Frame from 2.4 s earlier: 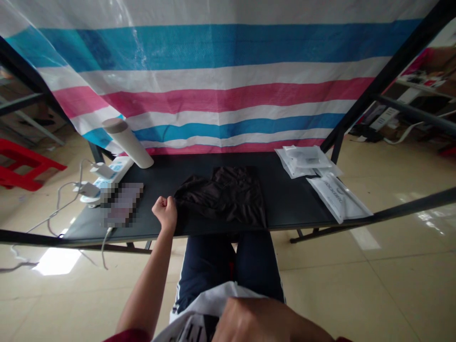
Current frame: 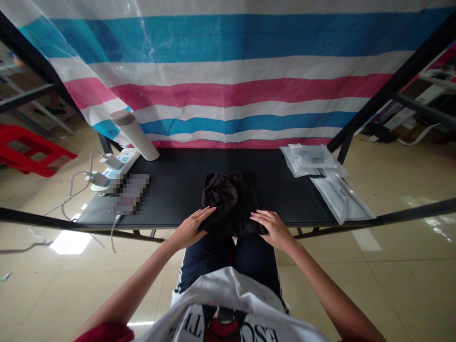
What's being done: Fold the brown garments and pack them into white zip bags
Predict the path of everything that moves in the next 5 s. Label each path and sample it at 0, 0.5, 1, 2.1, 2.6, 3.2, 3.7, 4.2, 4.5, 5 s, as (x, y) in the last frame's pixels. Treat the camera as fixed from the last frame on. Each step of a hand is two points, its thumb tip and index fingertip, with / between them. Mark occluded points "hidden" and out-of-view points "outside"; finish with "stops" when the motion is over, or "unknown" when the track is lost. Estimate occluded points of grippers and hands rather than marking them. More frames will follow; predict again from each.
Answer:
dark brown garment: (229, 202) (230, 191) (229, 189) (229, 200) (231, 199) (236, 198) (232, 204) (233, 201) (234, 196) (236, 202)
left hand: (207, 228)/(217, 210) (211, 196)/(206, 193) (211, 194)/(204, 189) (199, 202)/(205, 204) (212, 203)/(208, 192) (232, 223)/(233, 211) (224, 236)/(233, 221) (231, 228)/(234, 219) (235, 211)/(234, 201) (232, 230)/(238, 217)
right hand: (256, 230)/(248, 218) (251, 195)/(255, 198) (249, 192)/(254, 180) (256, 189)/(252, 196) (254, 196)/(257, 188) (244, 171)/(245, 165) (229, 183)/(231, 179) (245, 179)/(244, 178) (254, 190)/(251, 191) (242, 224)/(235, 211)

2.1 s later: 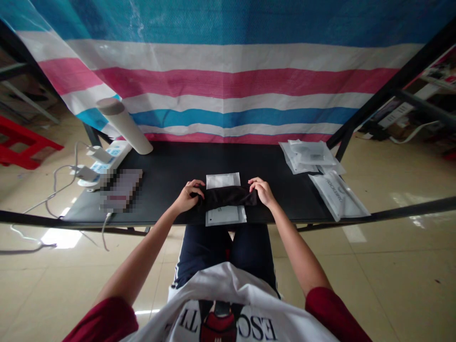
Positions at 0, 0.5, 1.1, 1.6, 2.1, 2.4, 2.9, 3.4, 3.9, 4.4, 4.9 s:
dark brown garment: (227, 197) (229, 195) (235, 195) (230, 200) (231, 198) (232, 192) (234, 199) (234, 195) (233, 188) (231, 187) (229, 181)
left hand: (196, 199)/(202, 200) (209, 200)/(205, 188) (231, 221)/(232, 209) (222, 233)/(231, 218) (229, 225)/(232, 216) (234, 209)/(232, 198) (230, 228)/(237, 214) (231, 216)/(232, 209) (229, 196)/(225, 189) (232, 206)/(222, 186) (230, 205)/(228, 198)
right hand: (255, 186)/(251, 193) (252, 192)/(255, 185) (243, 167)/(244, 161) (226, 179)/(229, 175) (244, 176)/(242, 175) (253, 187)/(250, 187) (240, 222)/(234, 208) (239, 216)/(237, 209) (236, 198)/(239, 187) (233, 204)/(227, 194) (226, 173)/(227, 173)

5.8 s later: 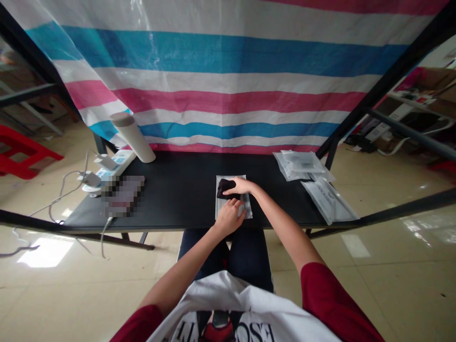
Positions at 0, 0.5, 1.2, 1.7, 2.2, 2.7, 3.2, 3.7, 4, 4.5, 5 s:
dark brown garment: (227, 188) (250, 190) (239, 199) (239, 196) hidden hidden hidden hidden hidden hidden hidden
white zip bag: (233, 198) (221, 199) (219, 192) (223, 196) (223, 198) (223, 196) (223, 195) (227, 208) (227, 205) (230, 205) (295, 196)
left hand: (244, 210)/(243, 206) (238, 206)/(231, 205) (226, 194)/(227, 199) (236, 197)/(235, 204) (238, 198)/(237, 204) (236, 220)/(235, 214) (236, 213)/(238, 216) (243, 229)/(245, 231) (241, 227)/(244, 228) (242, 232)/(245, 232) (205, 205)/(206, 205)
right hand: (223, 195)/(226, 189) (257, 179)/(252, 184) (243, 195)/(239, 194) (238, 183)/(238, 187) (229, 191)/(232, 197) (239, 199)/(241, 201) (237, 207)/(246, 208) (234, 184)/(241, 186) (234, 185)/(236, 186) (239, 206)/(236, 208) (305, 193)/(306, 192)

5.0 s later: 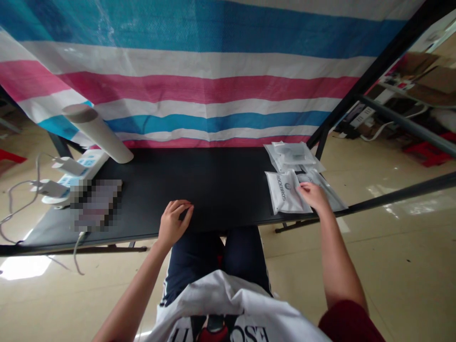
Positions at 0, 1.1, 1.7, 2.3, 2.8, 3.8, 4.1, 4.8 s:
white zip bag: (294, 154) hidden (214, 209) (211, 209) (209, 203) (212, 205) (211, 204) (218, 214)
dark brown garment: hidden hidden hidden hidden hidden (227, 196) (244, 194) (216, 193)
left hand: (192, 209)/(194, 208) (186, 205)/(188, 207) (223, 181)/(222, 181) (222, 180)/(221, 181) (219, 175)/(218, 175) (214, 204)/(210, 188) (220, 207)/(218, 190) (195, 201)/(190, 189)

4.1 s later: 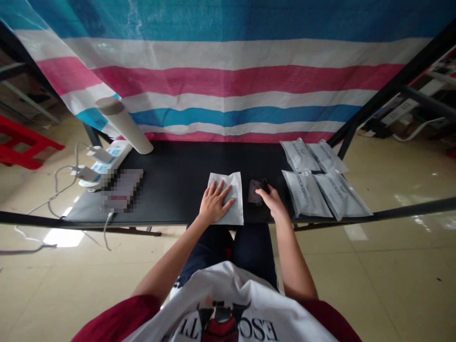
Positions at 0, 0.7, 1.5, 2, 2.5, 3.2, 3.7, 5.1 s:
white zip bag: (225, 198) (232, 208) stops
dark brown garment: (258, 191) (230, 187) (234, 192) (218, 183) (223, 187) (223, 188) (223, 187) (237, 186)
left hand: (233, 201)/(231, 185) (209, 194)/(205, 182) (219, 194)/(218, 193) (163, 190)/(163, 192) (208, 202)/(197, 182) (209, 204)/(195, 182) (201, 194)/(193, 184) (220, 181)/(223, 177)
right hand: (255, 189)/(255, 186) (250, 192)/(251, 190) (268, 182)/(254, 189) (255, 189)/(252, 187) (256, 199)/(256, 190) (262, 197)/(260, 193) (260, 196)/(260, 187) (260, 194)/(260, 187)

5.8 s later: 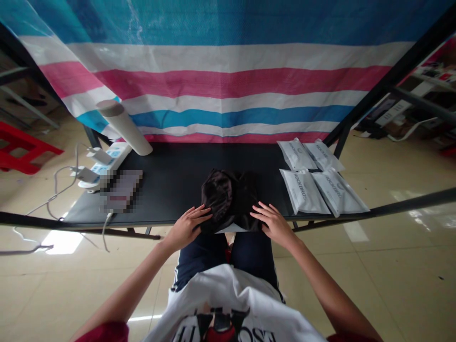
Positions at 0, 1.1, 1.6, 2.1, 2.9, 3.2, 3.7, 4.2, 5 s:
dark brown garment: (231, 199) (232, 188) (231, 196) (229, 200) (233, 196) (232, 181) (231, 199) (230, 196) (229, 185)
left hand: (201, 226)/(213, 217) (212, 192)/(209, 190) (203, 198)/(207, 197) (204, 216)/(208, 216) (217, 201)/(210, 191) (215, 187)/(208, 181) (235, 231)/(236, 214) (229, 216)/(231, 207) (222, 197)/(219, 185)
right hand: (261, 223)/(249, 215) (251, 186)/(250, 183) (259, 195)/(254, 197) (259, 202)/(251, 195) (255, 197)/(258, 189) (256, 180)/(257, 174) (230, 177)/(230, 172) (247, 179)/(247, 174) (229, 198)/(225, 189)

